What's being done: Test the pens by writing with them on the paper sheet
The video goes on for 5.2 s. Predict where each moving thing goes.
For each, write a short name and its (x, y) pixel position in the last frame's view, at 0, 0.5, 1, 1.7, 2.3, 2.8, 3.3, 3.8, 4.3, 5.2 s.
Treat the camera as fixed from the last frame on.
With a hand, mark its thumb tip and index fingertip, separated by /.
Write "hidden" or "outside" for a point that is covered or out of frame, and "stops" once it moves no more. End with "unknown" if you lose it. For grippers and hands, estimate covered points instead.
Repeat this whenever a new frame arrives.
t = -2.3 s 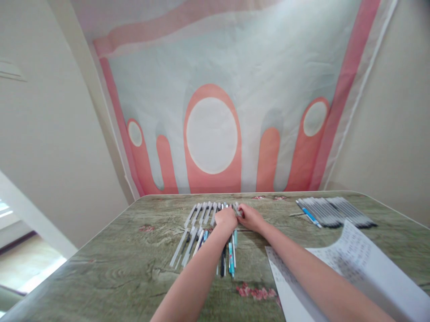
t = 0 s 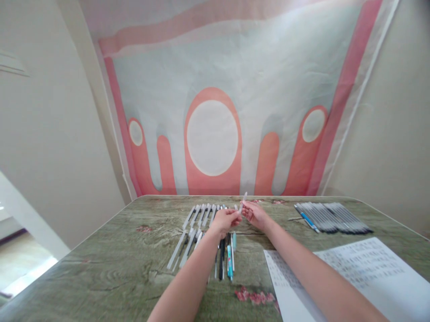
translucent gel pen: (243, 203) (235, 203) (224, 202) (222, 207) (222, 208) (222, 207) (220, 205) (221, 205) stops
left hand: (240, 213)/(240, 214) (239, 214)/(241, 216) (232, 210)/(232, 210) (231, 211)/(230, 210) (228, 209)/(228, 208) (229, 208)/(229, 208) (233, 209)/(232, 208) stops
right hand: (244, 203)/(242, 203) (240, 205)/(237, 208) (240, 214)/(236, 215) (239, 211)/(234, 209) (236, 210)/(232, 209) (235, 211)/(232, 209) (237, 210)/(236, 215) stops

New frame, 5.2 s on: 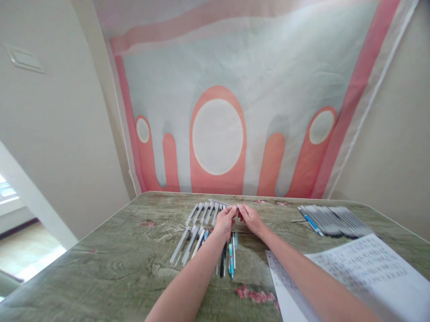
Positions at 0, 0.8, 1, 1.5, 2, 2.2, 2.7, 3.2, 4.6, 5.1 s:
translucent gel pen: (226, 206) (227, 206) (227, 206) (228, 206) (253, 214) (261, 213) (282, 190) (313, 248) (332, 258) (325, 254)
white paper sheet with handwriting: (349, 284) (349, 284) (349, 284) (349, 284) (349, 284) (349, 284) (371, 308) (334, 286) stops
left hand: (237, 208)/(236, 208) (237, 209)/(237, 208) (237, 208)/(236, 208) (237, 208)/(236, 207) (261, 226)/(263, 228) (273, 234)/(276, 236) outside/(308, 268) (288, 301)/(285, 249) (288, 297)/(285, 247) unknown
right hand: (240, 208)/(238, 214) (240, 208)/(239, 212) (239, 209)/(239, 214) (239, 208)/(237, 214) (247, 208)/(240, 201) (251, 202)/(246, 199) (269, 189)/(263, 189) (304, 246)/(305, 249) (313, 256)/(313, 255) (316, 253)/(321, 260)

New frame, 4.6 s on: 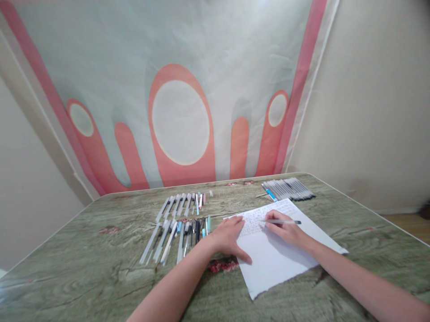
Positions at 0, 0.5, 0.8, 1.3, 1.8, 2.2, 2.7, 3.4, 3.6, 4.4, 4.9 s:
translucent gel pen: (282, 222) (277, 220) (277, 220) (277, 221) (277, 221) (278, 221) (280, 216) (250, 193) (250, 191) (251, 192) (243, 206)
right hand: (269, 224)/(269, 223) (271, 221)/(275, 225) (271, 222)/(274, 226) (272, 222)/(275, 226) (272, 222)/(275, 226) (271, 223)/(275, 227) (273, 218)/(275, 222) (244, 190)/(243, 192) (245, 191)/(243, 194) (246, 190)/(242, 193) (236, 203)/(232, 199)

